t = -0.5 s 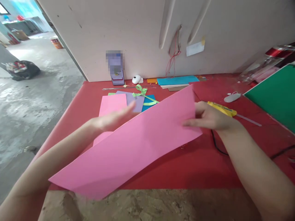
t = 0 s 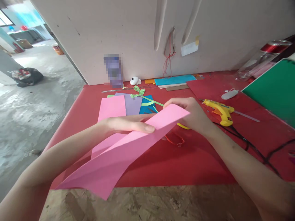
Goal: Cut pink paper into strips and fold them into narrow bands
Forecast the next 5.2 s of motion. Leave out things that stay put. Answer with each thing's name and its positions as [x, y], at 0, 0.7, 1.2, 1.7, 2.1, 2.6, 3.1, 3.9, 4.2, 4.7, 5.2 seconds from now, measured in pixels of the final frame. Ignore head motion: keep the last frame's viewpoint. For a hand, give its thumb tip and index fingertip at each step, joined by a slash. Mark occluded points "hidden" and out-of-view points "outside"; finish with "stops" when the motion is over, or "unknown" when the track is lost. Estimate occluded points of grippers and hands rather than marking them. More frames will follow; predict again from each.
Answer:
pink paper sheet: [127, 149] [146, 115] [140, 128] [121, 105] [138, 71] [100, 85] [107, 89] stops
left hand: [161, 130]/[164, 123] [153, 120]/[169, 103] [147, 127]/[153, 131] unknown
right hand: [158, 112]/[166, 114] [169, 113]/[168, 108] [175, 125]/[173, 132] [163, 132]/[176, 146] [168, 119]/[191, 138] [156, 126]/[169, 143] [155, 124]/[168, 143] [157, 124]/[169, 146] [158, 123]/[170, 146] [157, 123]/[168, 145] [157, 121]/[168, 144]

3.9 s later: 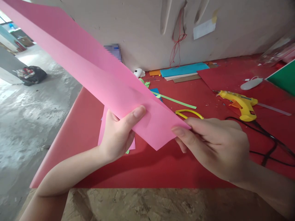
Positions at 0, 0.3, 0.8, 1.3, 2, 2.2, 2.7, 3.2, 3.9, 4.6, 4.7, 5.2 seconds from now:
pink paper sheet: [106, 81] [106, 80] [105, 80] [106, 81] [106, 81] [107, 80] [103, 70] [106, 68] [125, 68] [125, 77] [122, 76] [117, 73]
left hand: [146, 101]/[141, 98] [144, 101]/[140, 95] [145, 102]/[140, 98] [145, 100]/[139, 95] [144, 99]/[137, 95] [146, 99]/[140, 93] [147, 97]/[138, 92] [145, 95]/[142, 95] [162, 113]/[158, 110] [149, 99]/[151, 101] [147, 97]/[147, 97] [146, 95]/[141, 93]
right hand: [171, 124]/[187, 151] [173, 123]/[187, 151] [171, 122]/[184, 149] [170, 119]/[185, 147] [170, 118]/[184, 144] [172, 118]/[186, 144] [173, 116]/[185, 143] [168, 115]/[181, 142] [162, 115]/[182, 133] [162, 118]/[182, 137] stops

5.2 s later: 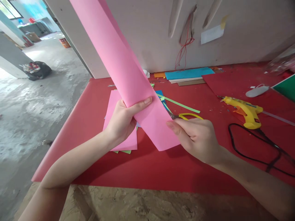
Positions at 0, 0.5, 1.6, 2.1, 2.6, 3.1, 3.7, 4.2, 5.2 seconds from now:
pink paper sheet: [127, 74] [126, 75] [132, 81] [150, 93] [146, 100] [140, 97] [138, 100] [139, 102] [143, 109]
left hand: [154, 97]/[149, 94] [145, 89]/[144, 91] [147, 93]/[144, 94] [165, 115]/[161, 111] [160, 105]/[158, 104] [153, 98]/[149, 93] [147, 91]/[143, 89] [137, 83]/[137, 84] [116, 68]/[119, 73]
right hand: [168, 120]/[186, 140] [168, 122]/[186, 141] [167, 128]/[191, 141] [169, 122]/[179, 137] [169, 124]/[179, 141] [170, 126]/[183, 144] [170, 127]/[182, 145] [169, 125]/[182, 142] [167, 125]/[181, 141]

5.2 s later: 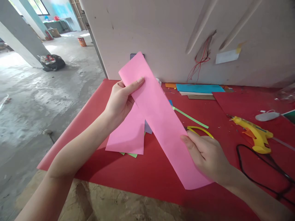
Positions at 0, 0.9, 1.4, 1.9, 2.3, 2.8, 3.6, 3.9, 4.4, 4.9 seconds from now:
pink paper sheet: [161, 117] [164, 130] [172, 135] [173, 131] [174, 131] [198, 113] [194, 113] stops
left hand: [144, 76]/[143, 80] [144, 91]/[139, 95] [173, 135]/[184, 129] [181, 184]/[195, 178] [180, 184]/[197, 176] [195, 143]/[177, 156] [196, 165]/[173, 184] [200, 170]/[177, 187] [197, 178]/[174, 191] [201, 158]/[168, 163]
right hand: [182, 135]/[195, 154] [173, 129]/[185, 141] [177, 125]/[188, 137] [179, 125]/[192, 140] [178, 124]/[191, 139] [207, 110]/[218, 131] [209, 115]/[222, 138] [205, 114]/[220, 137] [205, 113]/[218, 135] [205, 114]/[217, 135]

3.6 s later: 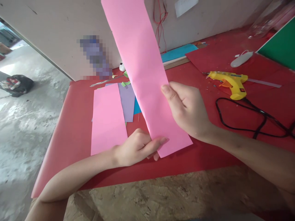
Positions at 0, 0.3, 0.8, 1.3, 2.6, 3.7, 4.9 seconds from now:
pink paper sheet: [150, 86] [148, 85] [148, 84] [148, 86] [146, 84] [141, 84] [130, 93]
left hand: [168, 138]/[153, 164] [170, 142]/[158, 165] [171, 150]/[155, 170] [165, 131]/[144, 146] [156, 117]/[142, 134] [150, 113]/[134, 131] [140, 101]/[141, 105]
right hand: [163, 82]/[181, 102] [161, 83]/[180, 101] [160, 81]/[179, 100] [161, 82]/[178, 100] [160, 90]/[175, 108] [153, 97]/[171, 113] [146, 103]/[160, 116]

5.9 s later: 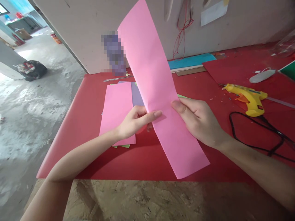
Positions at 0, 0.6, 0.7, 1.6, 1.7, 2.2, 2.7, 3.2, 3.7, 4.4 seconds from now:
pink paper sheet: [159, 98] [162, 94] [163, 93] [169, 92] [167, 92] [166, 92] [169, 89] [164, 93] [170, 88] [173, 89]
left hand: [164, 111]/[153, 129] [166, 108]/[144, 128] [164, 106]/[143, 129] [165, 113]/[150, 134] [166, 114]/[150, 135] [171, 110]/[153, 137] [179, 127]/[161, 154] [170, 115]/[156, 145] [169, 110]/[156, 137] [163, 112]/[152, 128]
right hand: [169, 100]/[184, 116] [172, 97]/[192, 114] [173, 97]/[193, 113] [177, 93]/[198, 110] [177, 94]/[198, 110] [174, 94]/[195, 112] [175, 91]/[197, 108] [173, 96]/[191, 115] [175, 91]/[196, 109] [183, 89]/[204, 108]

